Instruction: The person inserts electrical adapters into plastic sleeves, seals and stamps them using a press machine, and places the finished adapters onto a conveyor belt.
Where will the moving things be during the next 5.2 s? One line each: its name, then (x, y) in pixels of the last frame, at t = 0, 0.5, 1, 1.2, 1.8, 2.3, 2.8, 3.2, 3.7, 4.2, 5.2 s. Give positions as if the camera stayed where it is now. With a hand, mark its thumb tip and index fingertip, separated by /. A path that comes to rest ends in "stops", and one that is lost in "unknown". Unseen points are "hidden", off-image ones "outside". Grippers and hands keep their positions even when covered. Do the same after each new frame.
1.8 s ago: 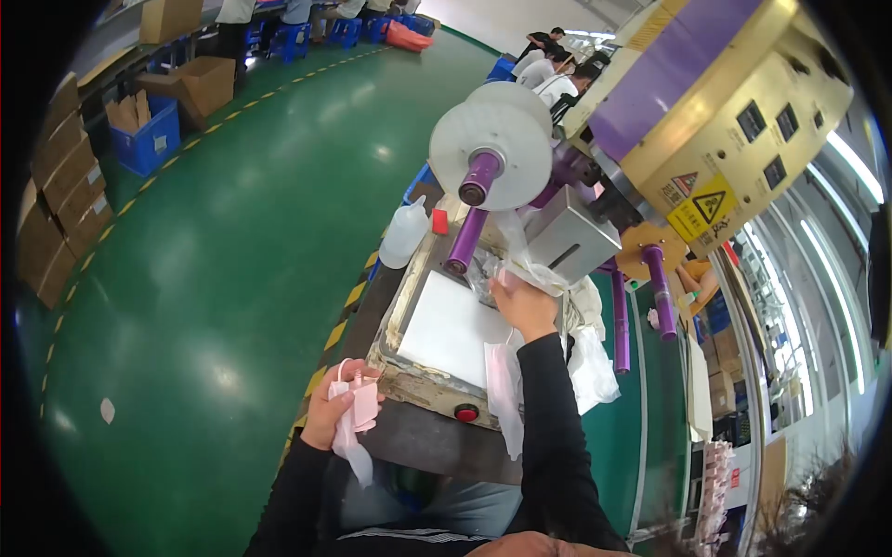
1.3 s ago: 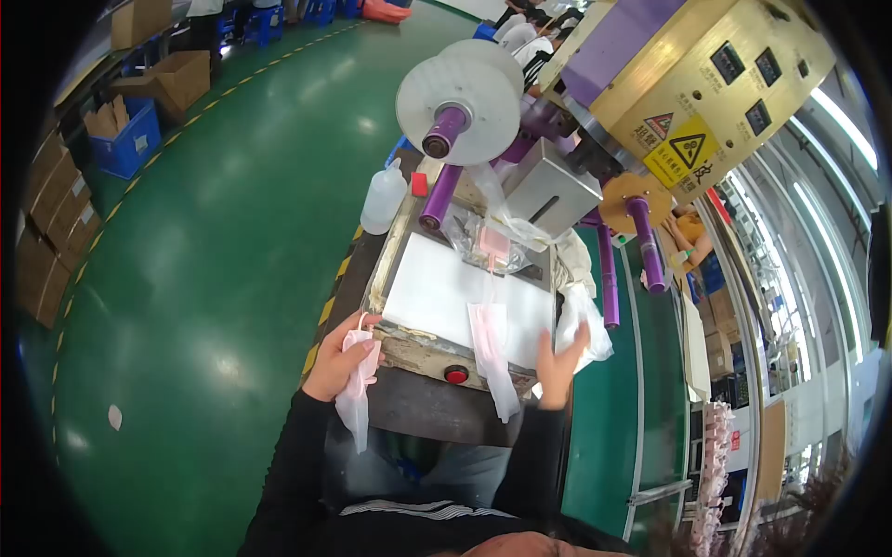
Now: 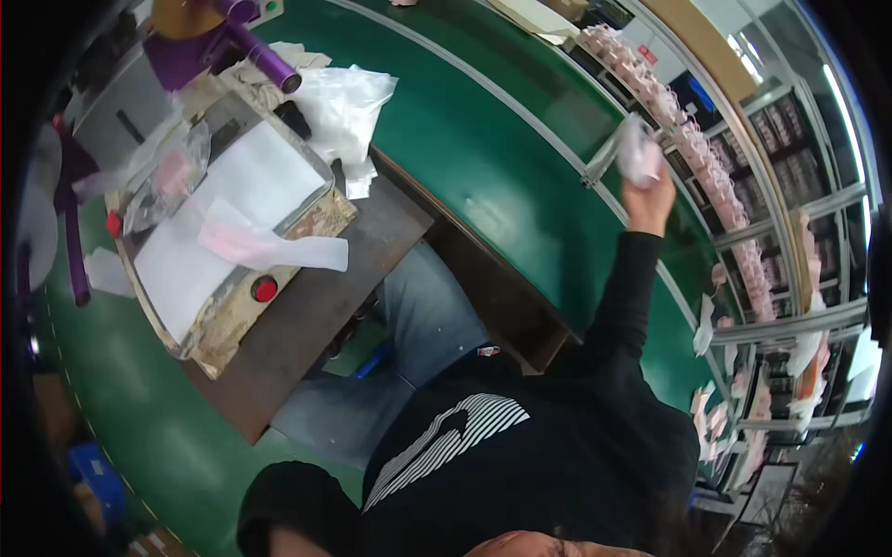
pink adapter with plastic sleeve: (640, 156) (679, 203) (679, 203) (679, 203) hidden hidden hidden hidden hidden hidden hidden

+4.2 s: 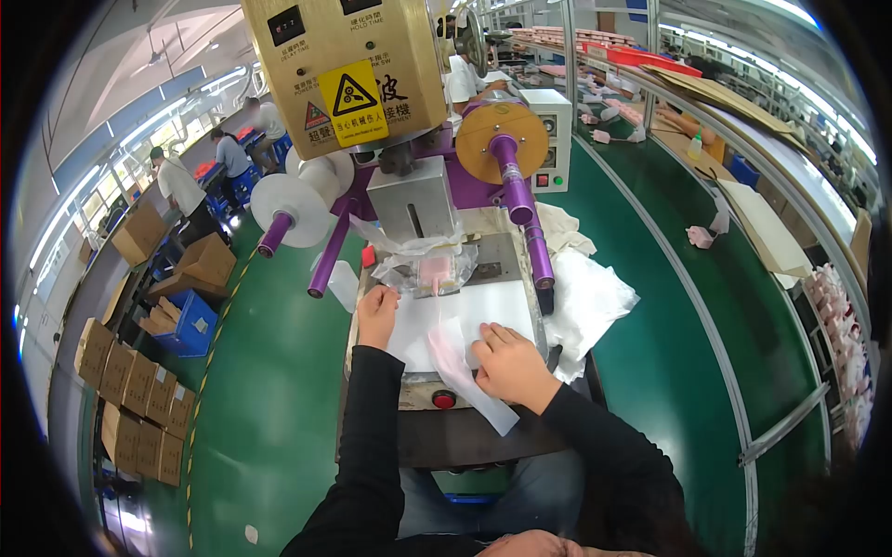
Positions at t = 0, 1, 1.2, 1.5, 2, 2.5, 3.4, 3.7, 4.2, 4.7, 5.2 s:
right hand: (485, 367)/(484, 346) (490, 374)/(491, 361) (558, 411)/(559, 408) (607, 455)/(618, 445) (662, 419)/(668, 406) (648, 451)/(641, 439) (647, 484)/(666, 466) (601, 468)/(605, 447) (643, 469)/(652, 440) (691, 422)/(702, 385) (636, 442)/(648, 421)

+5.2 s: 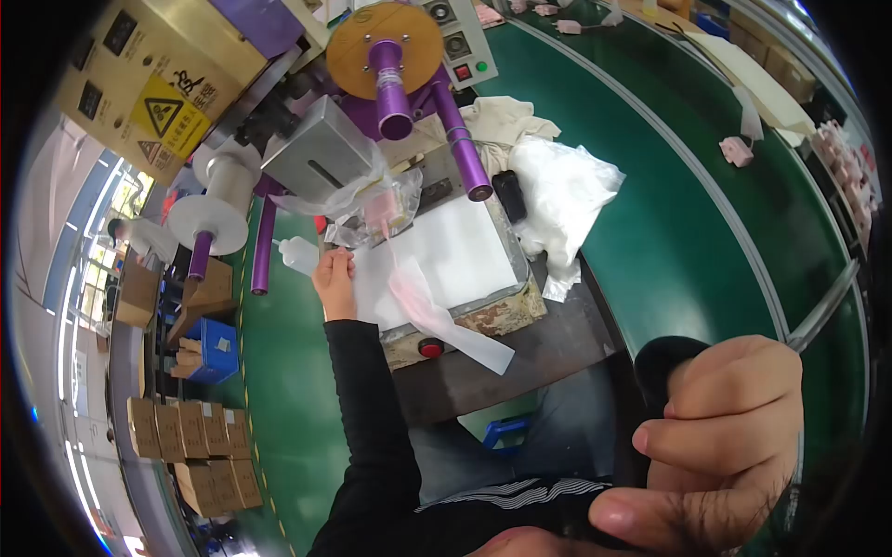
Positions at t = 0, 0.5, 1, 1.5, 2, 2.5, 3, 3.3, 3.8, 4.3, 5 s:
pink adapter with plastic sleeve: (736, 150) (736, 150) (736, 150) (736, 150) (736, 150) (736, 150) (736, 150) (736, 150) (736, 150) (736, 150) (779, 219)
left hand: (342, 250)/(350, 254) (339, 249)/(349, 256) (343, 250)/(351, 255) (340, 248)/(350, 256) (342, 251)/(351, 256) (337, 251)/(345, 257) (341, 250)/(350, 257) (341, 251)/(350, 256) (338, 250)/(348, 256) (341, 250)/(349, 255) (382, 258)/(372, 273)
right hand: (579, 490)/(595, 466) (617, 510)/(628, 520) (631, 467)/(647, 459) (475, 328)/(481, 284) (663, 468)/(673, 439) (600, 449)/(598, 409) (639, 418)/(631, 369) (585, 490)/(588, 443) (626, 514)/(643, 470) unknown

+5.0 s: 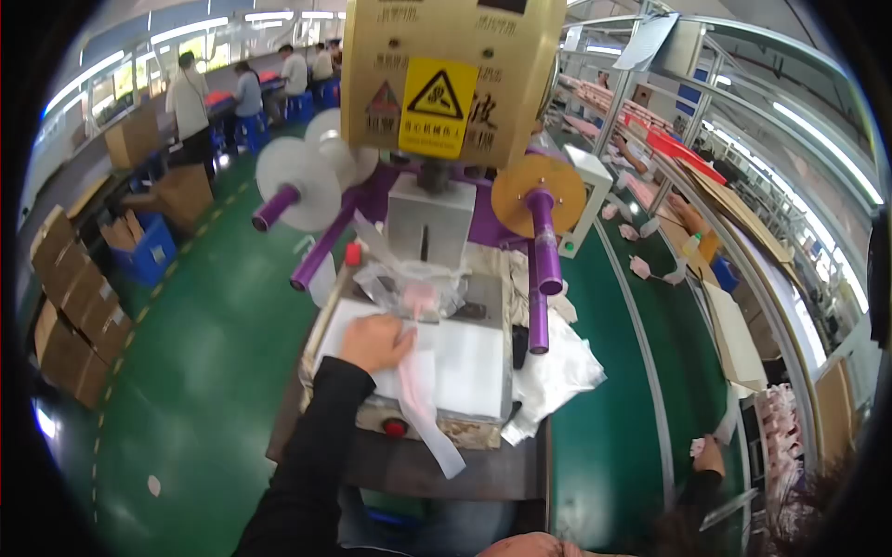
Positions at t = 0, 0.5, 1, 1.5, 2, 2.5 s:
pink adapter with plastic sleeve: (420, 297) (422, 295) (364, 342) (298, 428) (318, 416) (290, 440)
pink adapter with plastic sleeve: (700, 448) (705, 439) (451, 333) (409, 285) (417, 297) (417, 297)
left hand: (408, 334)/(389, 337) (420, 338)/(405, 339) (342, 354)/(345, 337) (275, 417)/(270, 380) (290, 400)/(289, 366) (253, 447)/(244, 392)
right hand: (698, 452)/(705, 434) (710, 436)/(715, 415) (442, 353)/(454, 333) (397, 294)/(426, 276) (461, 367)/(484, 335) (351, 492)/(335, 463)

